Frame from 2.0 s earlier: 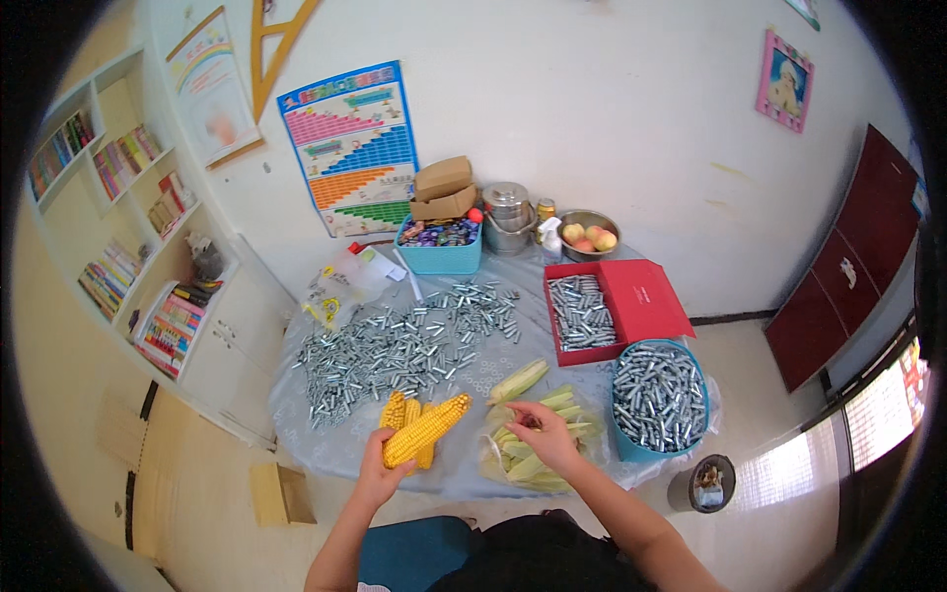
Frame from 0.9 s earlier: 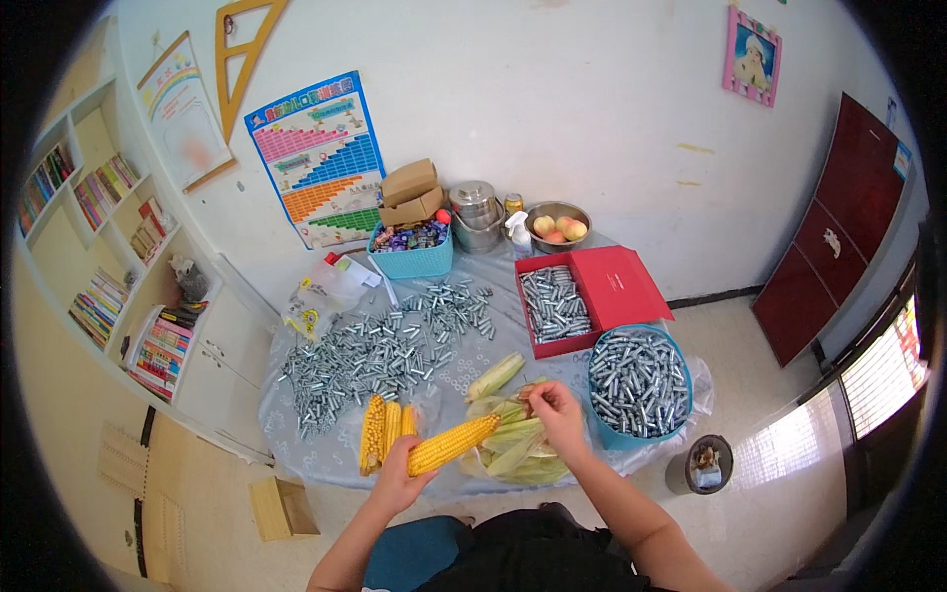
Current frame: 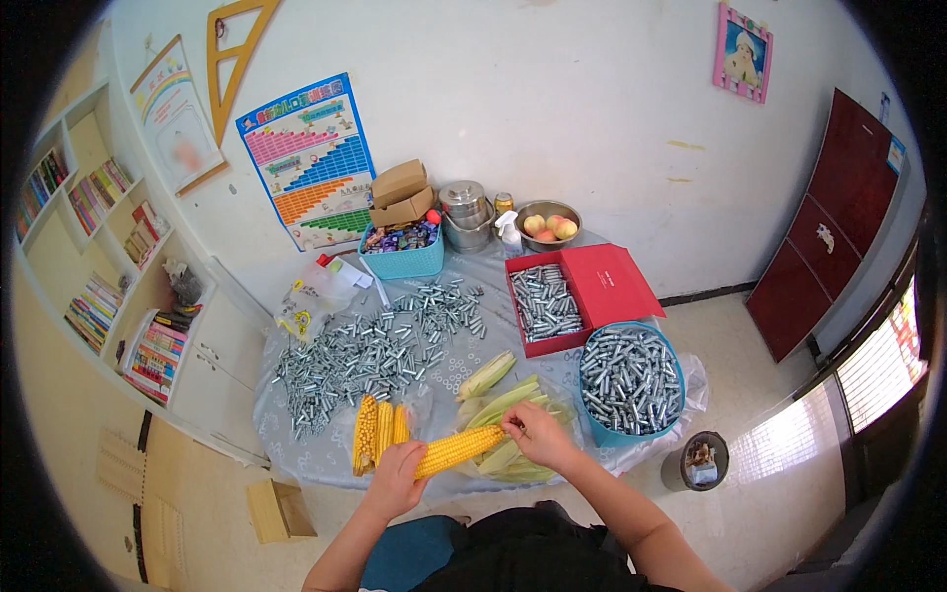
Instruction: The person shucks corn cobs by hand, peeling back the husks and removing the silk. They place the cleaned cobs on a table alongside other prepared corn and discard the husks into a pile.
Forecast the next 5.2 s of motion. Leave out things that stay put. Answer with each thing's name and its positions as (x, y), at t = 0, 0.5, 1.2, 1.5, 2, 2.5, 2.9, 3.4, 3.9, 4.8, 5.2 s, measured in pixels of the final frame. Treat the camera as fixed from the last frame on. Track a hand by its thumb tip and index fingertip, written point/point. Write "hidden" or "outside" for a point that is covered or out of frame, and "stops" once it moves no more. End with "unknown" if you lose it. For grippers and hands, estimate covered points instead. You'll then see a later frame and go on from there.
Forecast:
shucked yellow corn cob: (457, 450) (462, 453) (447, 437) (450, 427) (458, 428) (463, 425) (463, 422) (461, 421) (466, 417) (473, 420) (479, 424)
left hand: (428, 476)/(425, 451) (422, 478)/(428, 458) (429, 467)/(418, 443) (432, 459)/(438, 446) (435, 457)/(454, 449) (442, 452)/(460, 443) (444, 448)/(461, 439) (446, 447)/(460, 441) (453, 445)/(461, 436) (460, 449)/(464, 441) (468, 453)/(466, 444)
right hand: (509, 424)/(512, 420) (504, 433)/(501, 426) (554, 387)/(543, 386) (522, 402)/(514, 406) (505, 415)/(504, 417) (480, 452)/(482, 450) (478, 458)/(483, 458) (511, 428)/(506, 429) (479, 451)/(481, 451) (501, 418)/(504, 416) (498, 424)/(500, 421)

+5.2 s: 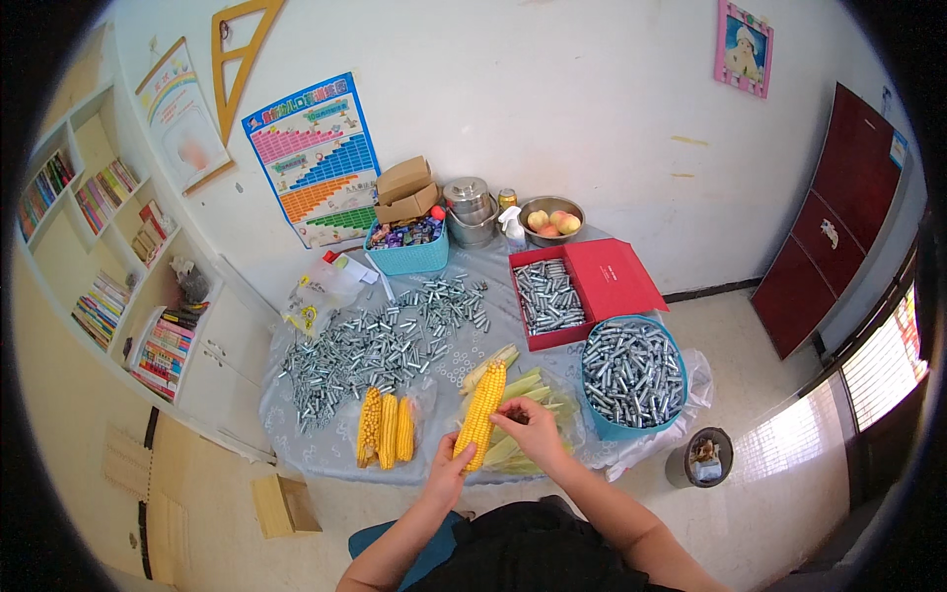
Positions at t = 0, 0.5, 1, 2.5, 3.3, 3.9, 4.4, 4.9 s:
shucked yellow corn cob: (481, 414) (478, 414) (482, 418) (358, 426) (348, 425) stops
left hand: (470, 443)/(468, 434) (472, 449)/(458, 433) (480, 451)/(461, 435) (351, 440)/(344, 438) (523, 421)/(520, 416) (511, 412)/(506, 408) (517, 424)/(511, 421) (511, 430)/(502, 410)
right hand: (500, 414)/(502, 411) (547, 386)/(547, 385) (493, 435)/(492, 426) (528, 417)/(530, 406) (547, 391)/(520, 401) (545, 396)/(527, 402) (545, 392)/(525, 398) (573, 365)/(545, 366)

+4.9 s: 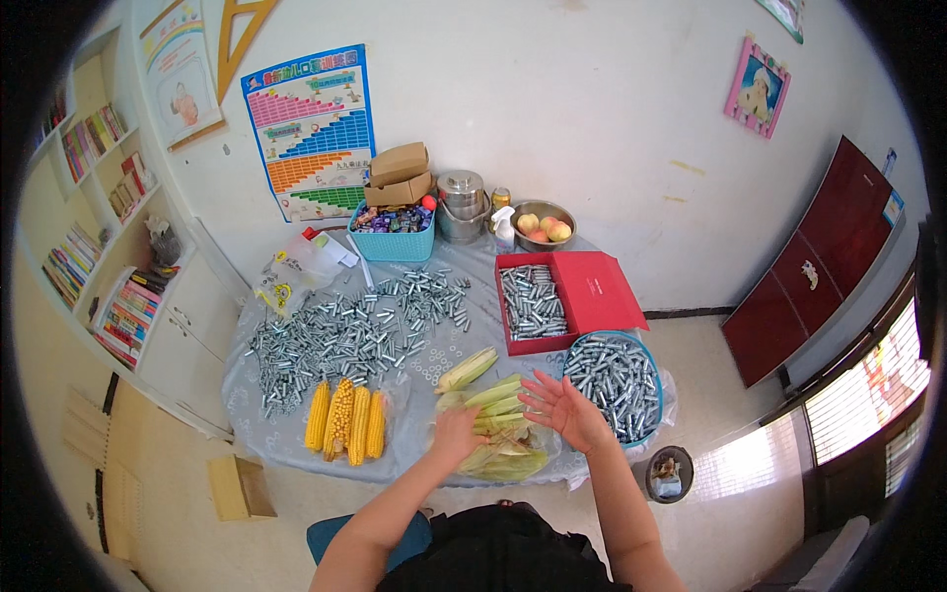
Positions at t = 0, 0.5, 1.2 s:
right hand: (564, 378)/(534, 375) (503, 425)/(505, 417) (498, 446)/(498, 437)

